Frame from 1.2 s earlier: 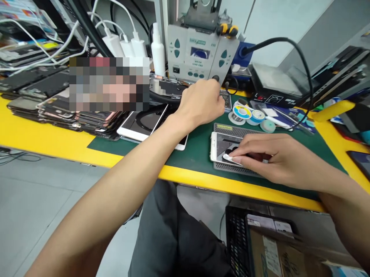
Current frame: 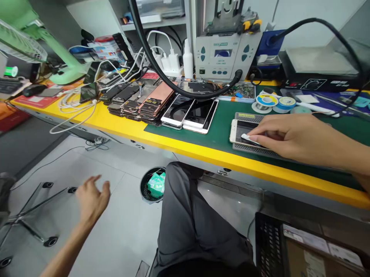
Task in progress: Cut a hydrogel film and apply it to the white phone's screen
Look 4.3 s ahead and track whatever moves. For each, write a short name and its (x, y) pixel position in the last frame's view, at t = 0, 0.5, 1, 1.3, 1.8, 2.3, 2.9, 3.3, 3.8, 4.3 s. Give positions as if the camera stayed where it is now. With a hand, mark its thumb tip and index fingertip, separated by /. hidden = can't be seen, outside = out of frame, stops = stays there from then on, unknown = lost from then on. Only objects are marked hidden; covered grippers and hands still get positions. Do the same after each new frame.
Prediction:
small folded white wipe: (248, 138) (248, 138) (250, 138) (250, 137) (250, 138) (271, 129) (256, 146) (267, 139) (281, 142) (294, 148)
left hand: (111, 179)/(106, 175) (120, 179)/(118, 178) unknown
right hand: (255, 138)/(252, 141) (257, 138)/(253, 141) (255, 138)/(255, 145) (256, 136)/(254, 142) (264, 136)/(262, 146) (278, 131)/(275, 140) (266, 142)/(260, 149) (276, 135)/(271, 143) (291, 141)/(282, 144) (300, 148)/(293, 149)

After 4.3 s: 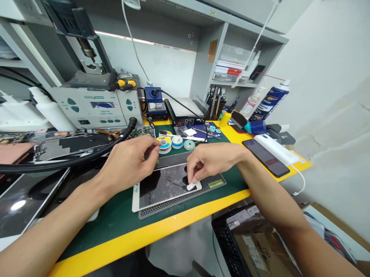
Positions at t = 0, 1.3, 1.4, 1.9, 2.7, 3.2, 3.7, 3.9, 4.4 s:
small folded white wipe: (191, 186) (195, 183) (196, 179) (191, 166) (181, 164) (175, 167) (156, 171) (149, 170) (195, 157)
left hand: (159, 150)/(158, 149) (158, 150)/(159, 150) (158, 150)/(159, 149) (153, 147)/(154, 145) (150, 151)/(152, 158) (147, 152)/(152, 157) (141, 152)/(153, 149) (139, 150)/(151, 144) (152, 197)/(151, 168)
right hand: (194, 185)/(191, 188) (199, 186)/(199, 183) (198, 180)/(199, 179) (195, 166)/(195, 167) (184, 162)/(185, 166) (178, 163)/(174, 170) (156, 167)/(153, 173) (149, 167)/(145, 173) unknown

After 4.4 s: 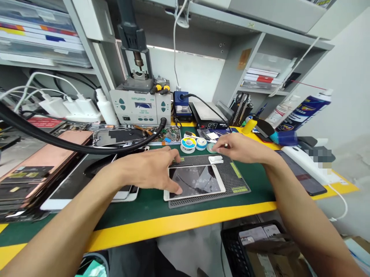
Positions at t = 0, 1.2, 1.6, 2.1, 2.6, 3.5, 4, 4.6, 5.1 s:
white smartphone: (195, 181) (206, 134) (204, 138) (210, 133) (210, 137) (208, 134) (194, 116) (193, 115) (190, 111)
left hand: (182, 190)/(178, 164) (186, 119)/(190, 131) (190, 124)/(195, 141) (195, 133)/(194, 147) (193, 129)/(192, 150) (205, 147)/(203, 142) (188, 130)/(187, 121) (189, 126)/(188, 120) (182, 123)/(185, 119)

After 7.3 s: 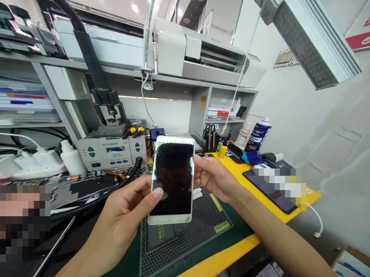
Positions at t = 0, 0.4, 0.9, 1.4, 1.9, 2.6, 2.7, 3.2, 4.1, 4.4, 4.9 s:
white smartphone: (172, 179) (168, 175) (161, 168) (157, 165) (154, 163) (154, 164) (155, 165) (158, 167) (157, 165) (147, 158) (146, 159)
left hand: (161, 189)/(168, 180) (160, 184)/(164, 173) (152, 177)/(156, 165) (148, 173)/(153, 162) (148, 171)/(151, 163) (149, 173)/(152, 168) (149, 173)/(153, 168) (151, 174)/(157, 171) (150, 172)/(155, 166) (143, 173)/(145, 168) (141, 173)/(144, 165)
right hand: (195, 154)/(188, 175) (189, 160)/(183, 179) (181, 173)/(179, 191) (178, 184)/(179, 193) (178, 192)/(174, 197) (178, 187)/(176, 194) (178, 186)/(177, 193) (180, 188)/(179, 196) (180, 181)/(180, 194) (178, 187)/(174, 185) (177, 185)/(174, 187)

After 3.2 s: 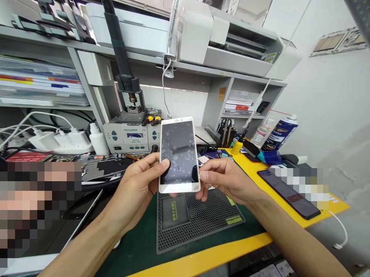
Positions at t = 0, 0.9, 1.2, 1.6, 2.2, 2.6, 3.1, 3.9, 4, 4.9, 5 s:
white smartphone: (179, 155) (178, 152) (170, 145) (169, 145) (169, 154) (174, 155) (172, 155) (173, 155) (173, 156) (174, 153) (172, 152)
left hand: (173, 160)/(177, 158) (172, 158)/(175, 153) (166, 158)/(167, 154) (165, 157)/(166, 151) (184, 165)/(186, 170) (185, 167)/(194, 166) (184, 167)/(192, 174) (184, 166)/(196, 168) (185, 165)/(196, 165) (184, 166)/(190, 158) (183, 165)/(187, 154)
right hand: (201, 177)/(199, 184) (201, 170)/(199, 182) (199, 175)/(193, 173) (197, 173)/(193, 176) (203, 161)/(200, 157) (212, 154)/(205, 148) (211, 153)/(204, 144) (212, 154)/(203, 145) (212, 154)/(203, 145) (219, 151)/(203, 148) (216, 155)/(202, 152)

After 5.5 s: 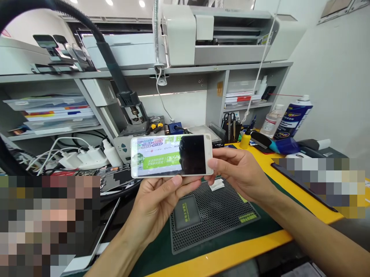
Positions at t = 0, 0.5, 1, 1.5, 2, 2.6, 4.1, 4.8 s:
white smartphone: (172, 155) (174, 155) (171, 159) (170, 160) (171, 161) (177, 166) (188, 181) (188, 181)
clear screen protector film: hidden hidden hidden (172, 160) (173, 161) (179, 164) (189, 176) (193, 169)
left hand: (183, 174)/(182, 150) (184, 175)/(189, 157) (176, 164)/(180, 158) (176, 167)/(176, 168) (177, 167)/(178, 161) (183, 170)/(185, 165) (183, 171)/(189, 163) (162, 156)/(190, 159)
right hand: (208, 163)/(200, 156) (210, 165)/(202, 155) (199, 164)/(197, 159) (200, 167)/(194, 158) (200, 167)/(195, 162) (200, 169)/(202, 171) (194, 170)/(199, 173) (199, 167)/(203, 171)

